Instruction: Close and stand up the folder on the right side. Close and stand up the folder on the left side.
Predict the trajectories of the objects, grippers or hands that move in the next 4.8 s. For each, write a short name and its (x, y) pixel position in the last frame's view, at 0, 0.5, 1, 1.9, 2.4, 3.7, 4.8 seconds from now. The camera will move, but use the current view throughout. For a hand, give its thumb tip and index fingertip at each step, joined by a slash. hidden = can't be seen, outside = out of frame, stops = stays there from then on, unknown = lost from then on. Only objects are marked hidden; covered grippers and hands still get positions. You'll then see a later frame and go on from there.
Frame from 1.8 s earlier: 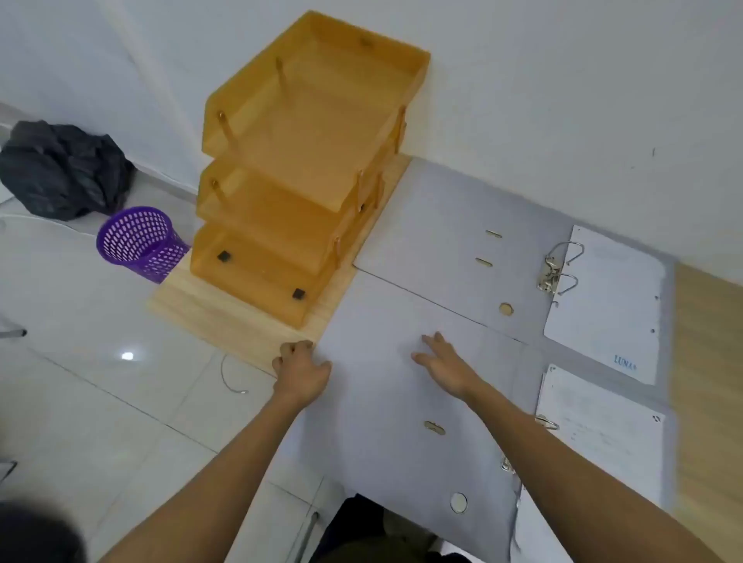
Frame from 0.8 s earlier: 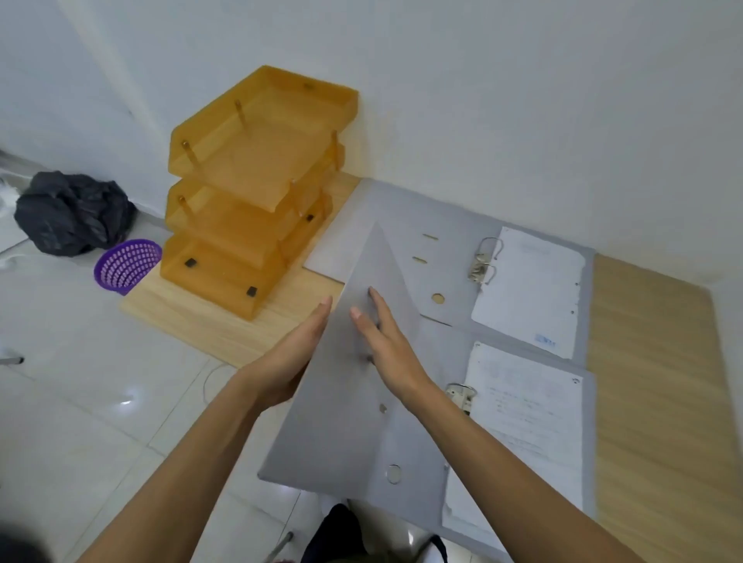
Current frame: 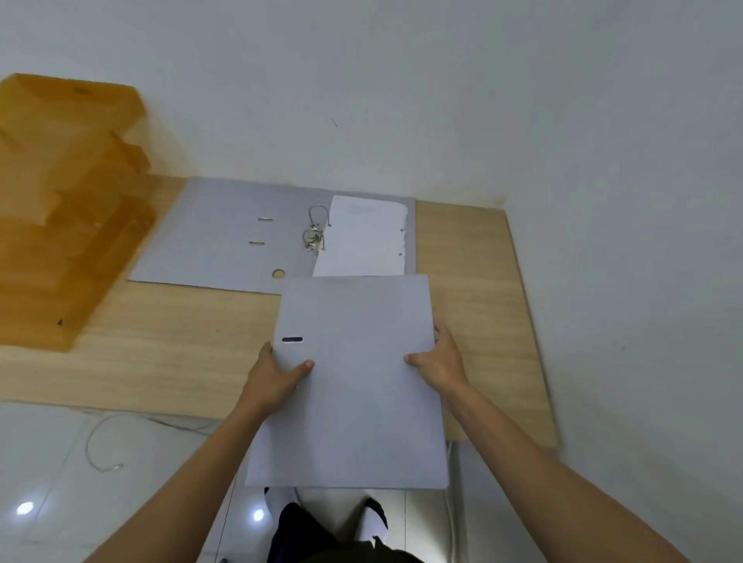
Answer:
grey lever arch binder: (354, 377) (355, 388) (366, 393) (467, 274) (514, 275) (534, 218) (532, 231)
left hand: (311, 364)/(281, 345) (322, 378)/(288, 346) (307, 332)/(329, 364) (434, 328)/(444, 277) (479, 332)/(484, 275) (524, 262)/(516, 229) (418, 268)/(425, 260)
right hand: (405, 361)/(425, 326) (369, 417)/(368, 366) (376, 368)/(393, 351) (436, 286)/(476, 237) (491, 310)/(512, 287) (544, 274)/(544, 267) (457, 274)/(449, 267)

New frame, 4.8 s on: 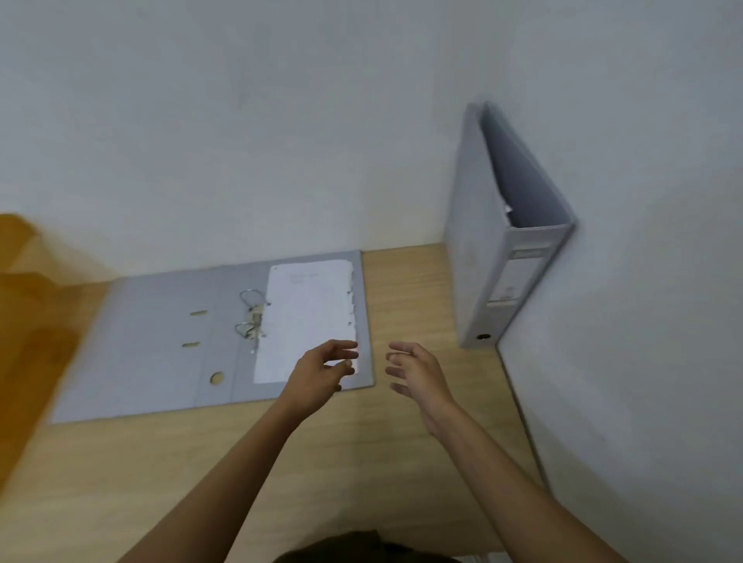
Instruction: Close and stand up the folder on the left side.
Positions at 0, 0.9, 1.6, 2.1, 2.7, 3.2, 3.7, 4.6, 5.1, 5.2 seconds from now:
grey lever arch binder: (226, 334) (226, 334) (250, 351) (221, 363) (221, 363) (286, 364) (298, 371) (299, 335) (370, 292) (390, 304)
left hand: (347, 363)/(356, 347) (99, 418)/(111, 402) (74, 430)/(58, 422) (17, 410)/(22, 391) (102, 331)/(127, 309) (214, 378)/(192, 358) (235, 407)/(210, 378) (244, 333)/(262, 322) (339, 381)/(331, 312) (361, 393)/(352, 322)
right hand: (395, 357)/(387, 346) (171, 396)/(172, 388) (131, 408)/(148, 370) (77, 388)/(115, 362) (52, 312)/(104, 298) (293, 353)/(298, 329) (262, 411)/(286, 368) (250, 320)/(283, 302) (341, 351)/(361, 301) (370, 371)/(385, 319)

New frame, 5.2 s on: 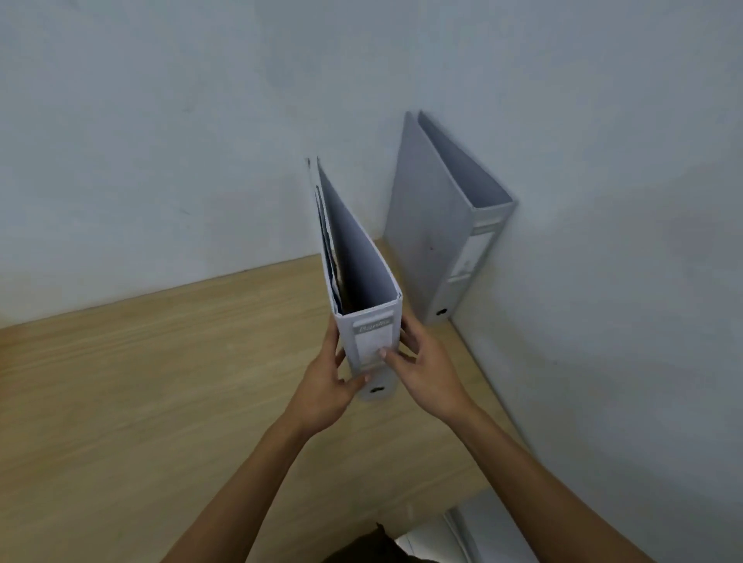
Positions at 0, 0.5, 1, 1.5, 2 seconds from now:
grey lever arch binder: (362, 296) (425, 273) (425, 250) (418, 229) (419, 226)
left hand: (371, 375)/(346, 313) (428, 334)/(399, 280) (425, 306)/(396, 258) (421, 282)/(401, 241) (417, 300)/(399, 240)
right hand: (381, 351)/(385, 302) (444, 321)/(445, 289) (443, 292)/(452, 300) (436, 279)/(430, 288) (433, 281)/(430, 288)

